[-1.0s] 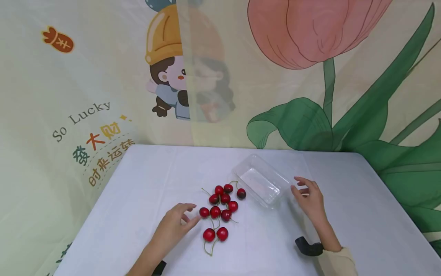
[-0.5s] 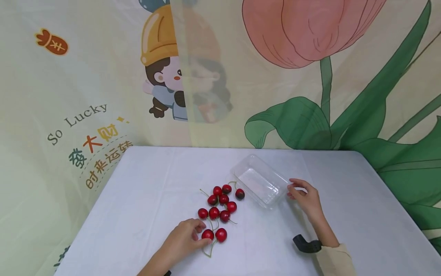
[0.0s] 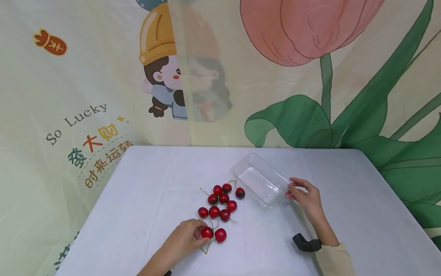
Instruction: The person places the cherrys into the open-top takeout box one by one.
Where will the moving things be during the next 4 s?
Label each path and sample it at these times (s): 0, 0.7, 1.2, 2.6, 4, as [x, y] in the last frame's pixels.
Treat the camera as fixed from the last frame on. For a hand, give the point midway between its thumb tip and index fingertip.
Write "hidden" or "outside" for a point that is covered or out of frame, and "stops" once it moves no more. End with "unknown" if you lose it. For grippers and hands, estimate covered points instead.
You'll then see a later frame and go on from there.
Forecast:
pair of red cherries with joined stems: [214, 234] [216, 228] [230, 211] [274, 182] [272, 188]
left hand: [208, 237] [210, 229] [222, 210] [268, 179] [267, 183]

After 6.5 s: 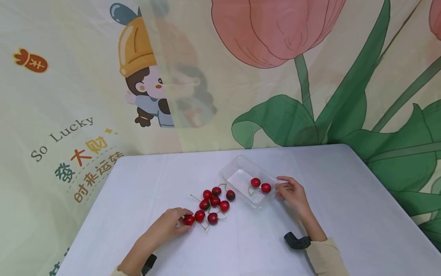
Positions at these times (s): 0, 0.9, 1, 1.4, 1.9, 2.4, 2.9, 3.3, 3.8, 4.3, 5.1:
pair of red cherries with joined stems: [194, 218] [197, 212] [200, 209] [220, 197] [242, 186] [253, 186] [255, 190] [255, 192] [252, 194] [246, 202] [246, 202]
left hand: [189, 225] [192, 218] [196, 214] [215, 201] [237, 189] [250, 187] [252, 192] [252, 194] [250, 193] [241, 189] [214, 193]

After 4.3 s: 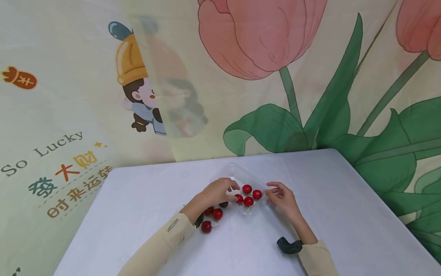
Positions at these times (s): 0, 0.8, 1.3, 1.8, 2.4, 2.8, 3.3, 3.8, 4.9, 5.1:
dark red cherry: [198, 218] [198, 218] [198, 218] [194, 224] [192, 223] [190, 222] [192, 212] [208, 204] [234, 197] [235, 199]
left hand: [237, 196] [210, 202] [189, 225] [188, 233] [187, 231] [185, 230] [187, 220] [203, 211] [232, 201] [233, 202]
right hand: [266, 188] [266, 188] [265, 202] stops

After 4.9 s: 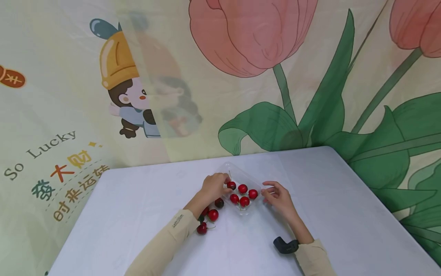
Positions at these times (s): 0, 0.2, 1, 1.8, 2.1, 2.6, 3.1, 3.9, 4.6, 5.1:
red cherry: [202, 228] [202, 228] [202, 228] [202, 228] [202, 228] [202, 228] [202, 230] [201, 225] [214, 201] [223, 189]
left hand: [229, 189] [231, 190] [232, 186] [214, 196] [210, 207] [202, 231] [203, 233] [201, 228] [214, 204] [222, 191]

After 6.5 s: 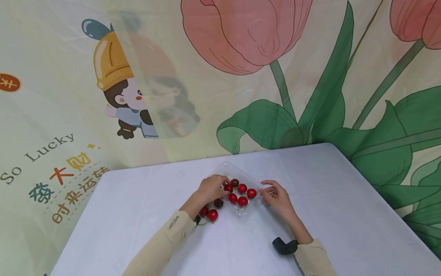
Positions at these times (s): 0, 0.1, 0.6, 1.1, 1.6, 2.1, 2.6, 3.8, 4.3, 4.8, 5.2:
pair of red cherries with joined stems: [209, 213] [209, 213] [209, 213] [209, 213] [209, 213] [209, 213] [200, 211] [200, 215] [198, 216] [198, 213] [199, 209]
left hand: [229, 191] [229, 190] [229, 191] [226, 185] [210, 191] [195, 207] [192, 210] [191, 213] [190, 214] [191, 211] [193, 207]

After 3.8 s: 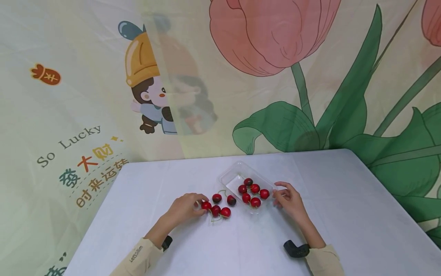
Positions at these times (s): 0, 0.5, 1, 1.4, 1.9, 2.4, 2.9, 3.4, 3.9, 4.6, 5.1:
pair of red cherries with joined stems: [216, 209] [215, 210] [215, 206] [216, 202] [219, 199] [226, 190] [233, 181] [237, 176] [241, 177] [241, 180] [238, 181]
left hand: [205, 208] [204, 209] [205, 206] [208, 203] [211, 198] [217, 190] [225, 183] [230, 179] [234, 180] [235, 184] [235, 184]

